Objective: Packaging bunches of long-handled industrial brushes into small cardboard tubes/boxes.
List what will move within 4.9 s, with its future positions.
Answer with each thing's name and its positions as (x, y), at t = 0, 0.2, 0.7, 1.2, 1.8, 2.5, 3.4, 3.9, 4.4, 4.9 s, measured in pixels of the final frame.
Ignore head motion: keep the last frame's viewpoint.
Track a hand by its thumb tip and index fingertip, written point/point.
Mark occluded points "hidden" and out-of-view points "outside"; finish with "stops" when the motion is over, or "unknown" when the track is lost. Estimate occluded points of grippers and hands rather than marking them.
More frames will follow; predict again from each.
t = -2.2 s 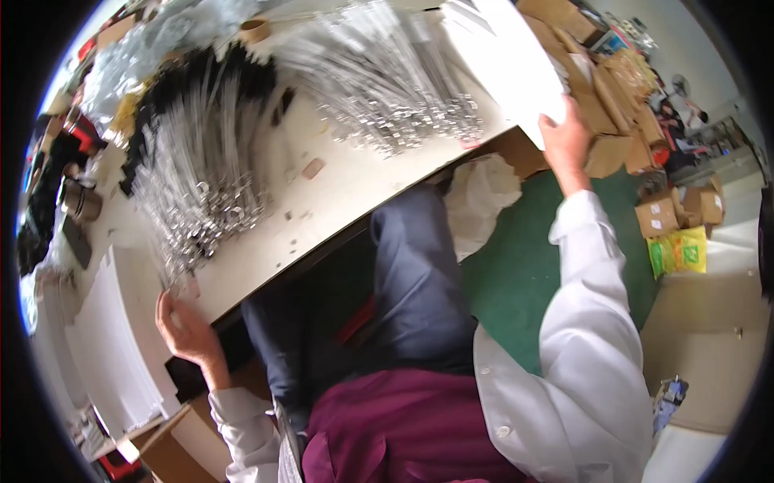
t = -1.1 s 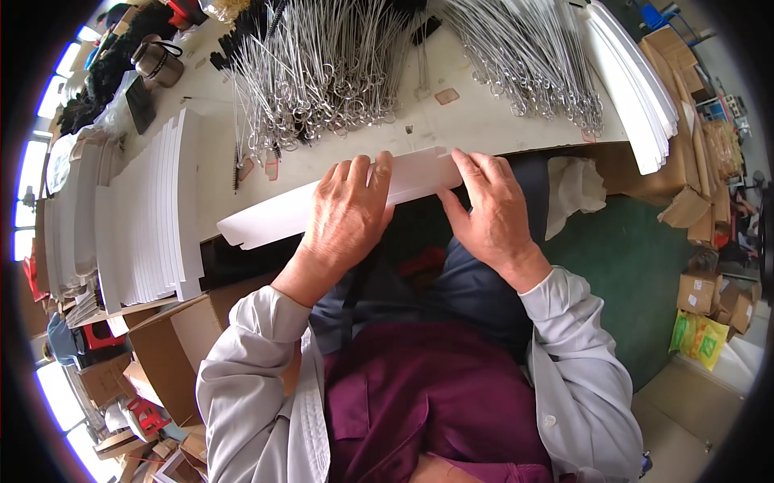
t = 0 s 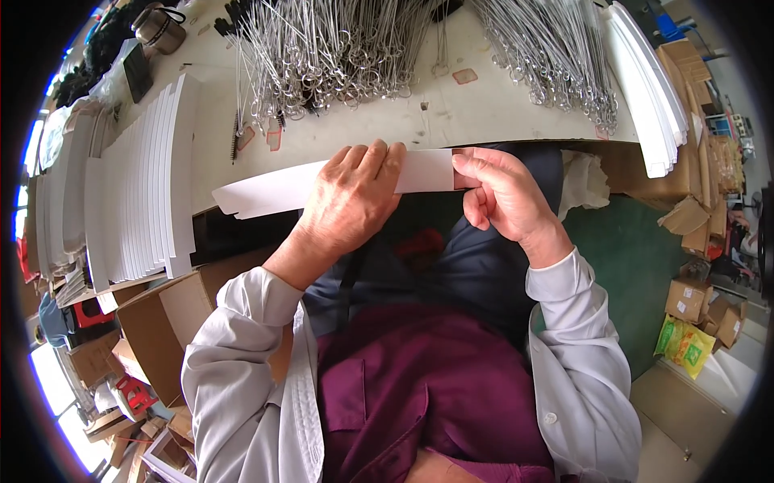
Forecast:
long white cardboard box: (339, 179) (335, 177) (353, 168) (386, 146) (380, 123) (384, 141) (346, 208) (360, 230) (375, 226) (382, 236)
left hand: (387, 191)/(397, 144) (388, 188)/(395, 141) (395, 186)/(397, 132) (378, 173)/(369, 116) (383, 144)/(369, 103) (312, 186)/(310, 139) (372, 222)/(355, 183) (386, 240)/(367, 194) (402, 235)/(386, 193) (402, 238)/(387, 213)
right hand: (460, 154)/(439, 168) (450, 179)/(458, 153) (438, 178)/(434, 129) (437, 162)/(432, 112) (446, 133)/(435, 96) (451, 149)/(456, 95) (427, 184)/(430, 149) (416, 196)/(410, 196) (400, 220)/(400, 219) (395, 230)/(397, 216)

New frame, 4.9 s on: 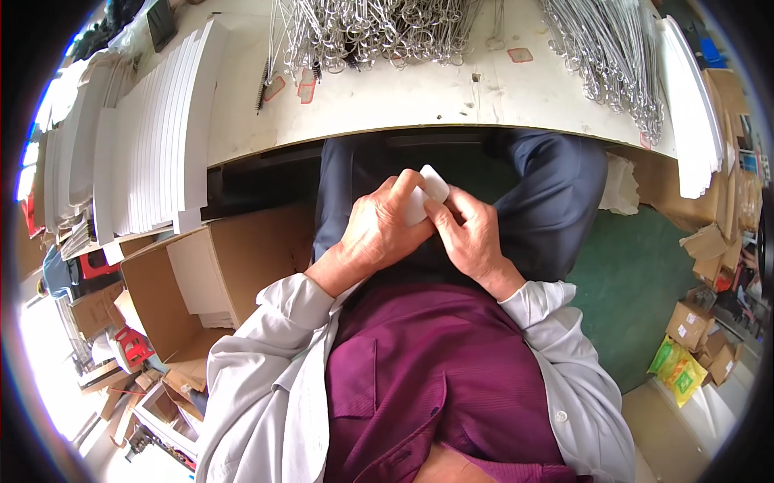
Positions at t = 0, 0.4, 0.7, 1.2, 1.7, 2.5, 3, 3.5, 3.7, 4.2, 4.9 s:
long white cardboard box: (411, 208) (415, 208) (419, 212) (420, 216) (413, 213) (322, 212) (228, 104) (227, 121) stops
bunch of black-bristled wire brushes: hidden hidden hidden hidden hidden hidden hidden hidden (275, 25) (264, 22) (254, 17)
left hand: (431, 213)/(420, 184) (436, 216)/(412, 171) (435, 218)/(415, 179) (433, 226)/(416, 196) (425, 220)/(410, 191) (356, 209)/(320, 167) (245, 56)/(220, 67) (287, 78)/(272, 80) (274, 72)/(265, 72) (273, 54)/(275, 62) (274, 29)/(282, 36)
right hand: (426, 204)/(429, 189) (429, 197)/(426, 191) (427, 196)/(428, 191) (436, 192)/(436, 201) (417, 213)/(419, 180) (441, 150)/(439, 134) (471, 95)/(468, 87) (470, 96)/(469, 89) (471, 97)/(469, 90) (471, 99)/(469, 90) (340, 59)/(328, 40)

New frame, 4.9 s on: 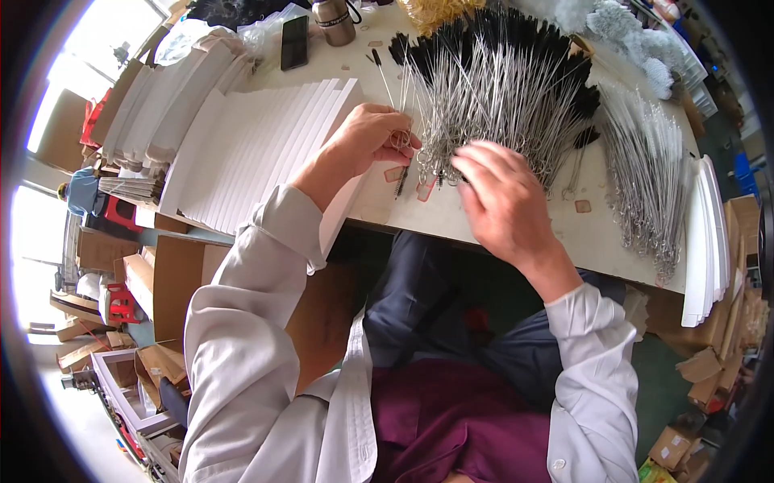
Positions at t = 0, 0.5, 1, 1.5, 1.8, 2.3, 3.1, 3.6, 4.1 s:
bunch of black-bristled wire brushes: (397, 99) (402, 91) (476, 165) (579, 228) (598, 243) (603, 260) (626, 270) (635, 255) (632, 245)
left hand: (411, 120)/(413, 129) (411, 120)/(415, 133) (460, 214)/(471, 220) (487, 273)/(496, 276) (495, 266)/(505, 261) (524, 300)/(520, 301) (546, 320)/(548, 324) (600, 218)/(592, 221) (598, 162)/(586, 164)
right hand: (467, 181)/(463, 162) (423, 149)/(433, 117) (504, 136)/(472, 140) (592, 200)/(567, 201) (614, 220)/(592, 220) (610, 242)/(584, 245) (640, 263)/(622, 251) (637, 252)/(623, 246) (626, 248)/(610, 244)

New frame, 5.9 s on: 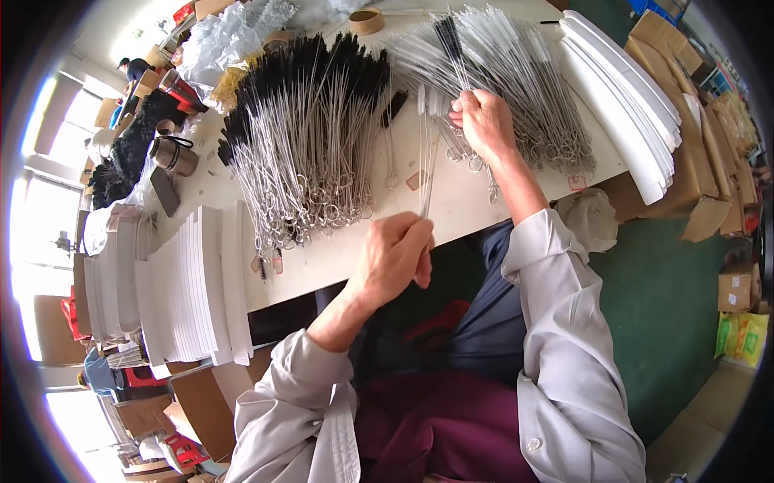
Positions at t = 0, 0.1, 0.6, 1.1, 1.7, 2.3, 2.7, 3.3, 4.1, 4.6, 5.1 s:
long white cardboard box: (233, 285) (233, 285) (233, 285) (233, 285) (233, 285) (233, 285) (233, 285) (233, 277) (215, 275) (219, 278) (249, 282)
bunch of black-bristled wire brushes: (472, 103) (471, 103) (447, 136) (377, 281) (391, 296) (388, 291) (389, 291) (386, 305) (365, 330) (362, 324) (354, 307)
bunch of white-bristled wire brushes: (427, 175) (405, 196) (364, 257) (371, 306) (379, 310) (376, 300) (389, 295) (385, 308) (364, 335) (363, 329) (360, 312)
left hand: (425, 221)/(425, 247) (401, 239)/(404, 265) (306, 319)/(304, 341) (313, 301)/(313, 308) (300, 276)/(310, 279) (299, 265)/(305, 267) (303, 309)/(285, 293) (241, 315)/(234, 308) (233, 280)/(233, 252) (246, 281)/(258, 262) (282, 278)/(302, 273)
right hand: (459, 92)/(455, 107) (459, 92)/(455, 106) (425, 106)/(420, 126) (378, 284)/(393, 304) (401, 306)/(402, 322) (404, 308)/(400, 312) (404, 307)/(407, 314) (394, 314)/(397, 327) (379, 342)/(389, 353) (379, 334)/(393, 347) (358, 322)/(370, 319)

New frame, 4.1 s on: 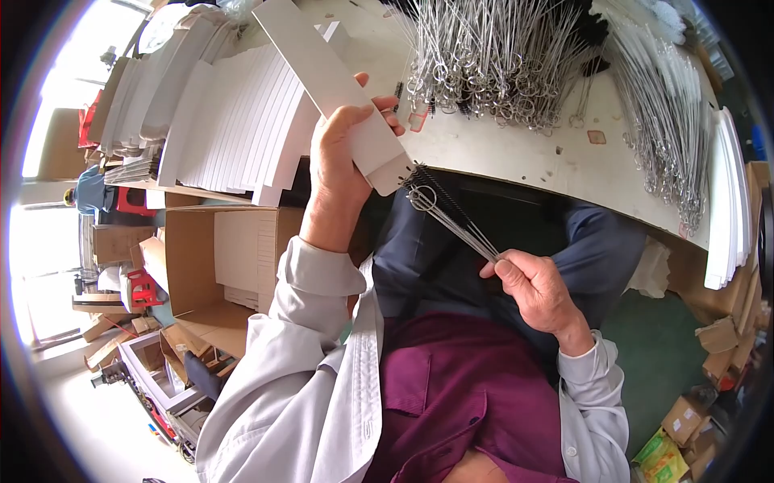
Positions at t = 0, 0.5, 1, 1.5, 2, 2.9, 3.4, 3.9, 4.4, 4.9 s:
long white cardboard box: (331, 92) (345, 95) (384, 120) (423, 131) (440, 194) (466, 251) (470, 250) (473, 251) (480, 252) (485, 256)
bunch of black-bristled wire brushes: (484, 242) (477, 234) (481, 211) hidden hidden hidden hidden hidden hidden hidden
bunch of white-bristled wire brushes: (479, 246) (475, 238) (485, 220) hidden hidden hidden hidden hidden hidden hidden
left hand: (362, 107)/(367, 81) (387, 115)/(403, 105) (430, 137)/(448, 146) (466, 159)/(489, 167) (474, 266)/(501, 216) (476, 267)/(467, 235) (478, 264)/(467, 237) (485, 266)/(468, 240) (498, 272)/(494, 214) (497, 272)/(499, 230)
right hand: (498, 262)/(491, 277) (497, 253)/(491, 273) (482, 229)/(487, 233) (491, 214)/(492, 211) (511, 229)/(511, 232) (520, 232)/(524, 217) (500, 244)/(520, 208) (495, 256)/(511, 227) (515, 253)/(504, 233) (509, 248)/(508, 234)

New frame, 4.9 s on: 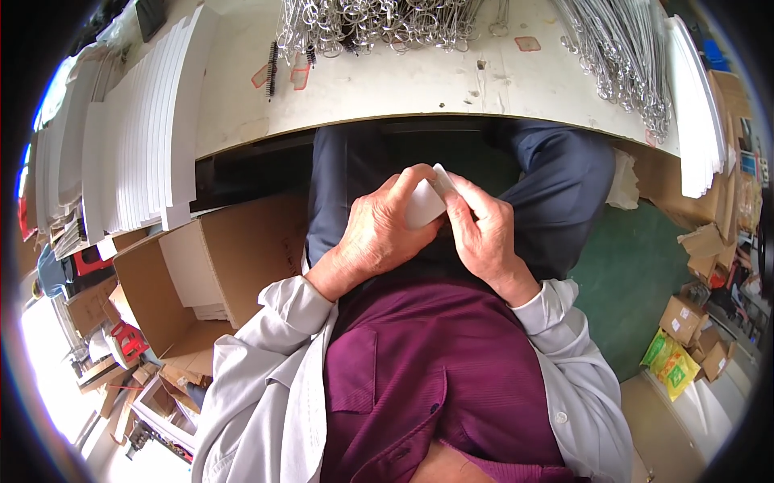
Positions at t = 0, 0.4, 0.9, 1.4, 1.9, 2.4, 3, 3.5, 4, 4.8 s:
long white cardboard box: (417, 208) (419, 204) (422, 202) (423, 204) (419, 201) (391, 215) (234, 107) (235, 97) (221, 109) (221, 109)
long white cardboard box: (93, 169) (93, 169) (93, 169) (93, 169) (93, 169) (93, 169) (93, 169) (93, 169) (93, 169) (96, 145)
left hand: (441, 219)/(431, 171) (436, 211)/(417, 174) (433, 209)/(418, 177) (436, 215)/(418, 174) (429, 211)/(413, 170) (408, 229)/(387, 174) (241, 65)/(215, 70) (249, 103)/(218, 98) (229, 156)/(215, 113) (97, 184)/(91, 183)
right hand: (447, 190)/(443, 173) (433, 190)/(431, 181) (441, 177)/(441, 186) (440, 180)/(441, 189) (421, 200)/(426, 168) (420, 183)/(419, 155) (480, 69)/(480, 61) (480, 71)/(479, 64) (483, 72)/(483, 64) (490, 73)/(487, 64)

